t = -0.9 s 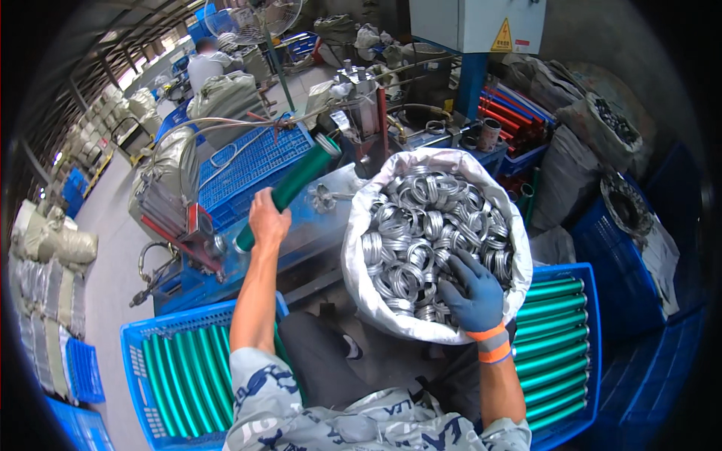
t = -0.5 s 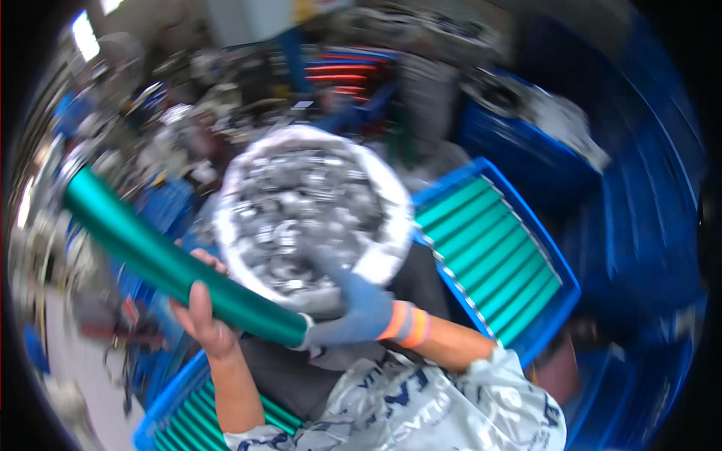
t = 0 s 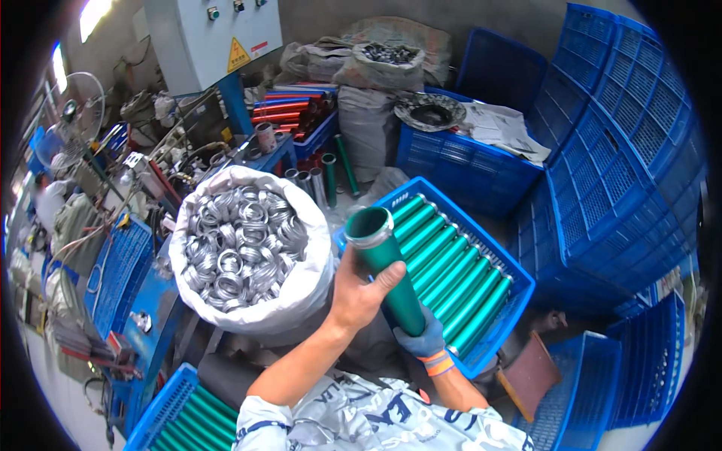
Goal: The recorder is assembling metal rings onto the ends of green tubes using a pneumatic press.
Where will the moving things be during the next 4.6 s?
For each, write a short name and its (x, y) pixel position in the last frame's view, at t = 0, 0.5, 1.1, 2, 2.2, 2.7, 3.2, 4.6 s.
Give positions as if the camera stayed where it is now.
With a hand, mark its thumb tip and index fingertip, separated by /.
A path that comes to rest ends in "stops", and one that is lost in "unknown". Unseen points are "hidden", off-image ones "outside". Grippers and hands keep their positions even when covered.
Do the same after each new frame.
green tube with metal end rings: (393, 278) (373, 271) (387, 272) (355, 322) (355, 329) (369, 307) (381, 319) (488, 320)
left hand: (402, 268)/(381, 233) (374, 246)/(357, 224) (382, 304)/(373, 268) (324, 288)/(314, 255) (321, 301)/(311, 249) (360, 279)/(320, 248) (364, 273)/(337, 254) (358, 314)/(356, 307)
right hand: (398, 328)/(409, 302) (387, 327)/(394, 300) (428, 263)/(404, 266) (377, 362)/(362, 340) (386, 368)/(361, 354) (383, 345)/(378, 323) (408, 337)/(383, 333) (487, 322)/(502, 310)

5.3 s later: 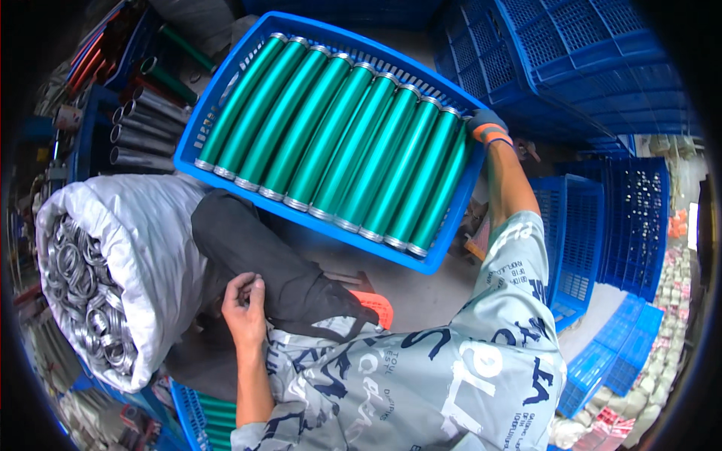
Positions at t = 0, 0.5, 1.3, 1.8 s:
left hand: (262, 281)/(256, 274) (260, 278)/(255, 274) (258, 277)/(253, 271) (248, 282)/(236, 263)
right hand: (473, 116)/(480, 112) (467, 103)/(471, 112) (448, 159)/(472, 142) (455, 193)/(453, 199)

